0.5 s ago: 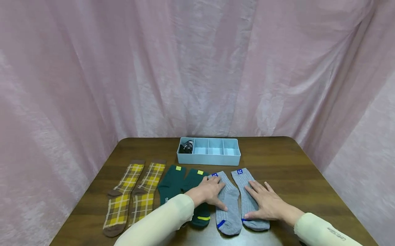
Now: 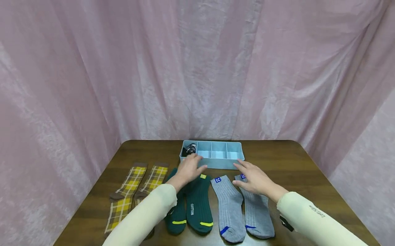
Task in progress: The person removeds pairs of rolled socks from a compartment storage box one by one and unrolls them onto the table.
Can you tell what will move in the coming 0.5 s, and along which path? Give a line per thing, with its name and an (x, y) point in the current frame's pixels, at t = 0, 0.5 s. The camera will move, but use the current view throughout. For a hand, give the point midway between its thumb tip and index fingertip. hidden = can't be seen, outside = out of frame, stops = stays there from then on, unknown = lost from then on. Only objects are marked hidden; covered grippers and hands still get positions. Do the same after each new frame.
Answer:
left hand: (204, 162) (181, 150)
right hand: (231, 172) (201, 143)

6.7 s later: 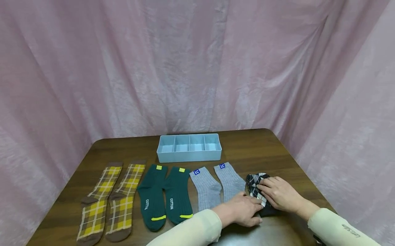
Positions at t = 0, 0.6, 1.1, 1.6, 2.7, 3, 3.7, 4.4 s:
black argyle sock: (260, 192) (259, 191) (259, 191) (258, 190) (259, 189) (260, 190) (272, 185) (275, 187)
left hand: (261, 213) (261, 217) (260, 217) (260, 219) (260, 223) (261, 223) (255, 203) (259, 204)
right hand: (256, 187) (254, 177) (245, 168) (244, 165) (245, 162) (246, 166) (280, 172) (275, 184)

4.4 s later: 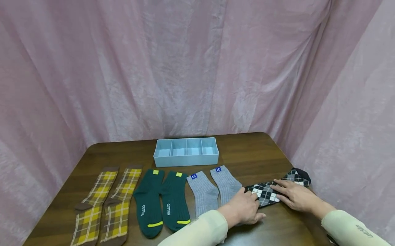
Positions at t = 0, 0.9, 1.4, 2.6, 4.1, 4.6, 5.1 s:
black argyle sock: (273, 191) (266, 188) (261, 184) (261, 193) (258, 185) (265, 179) hidden
left hand: (257, 208) (252, 198) (249, 197) (252, 203) (262, 213) (266, 209) unknown
right hand: (272, 188) (263, 191) (260, 184) (256, 176) (256, 161) (263, 155) unknown

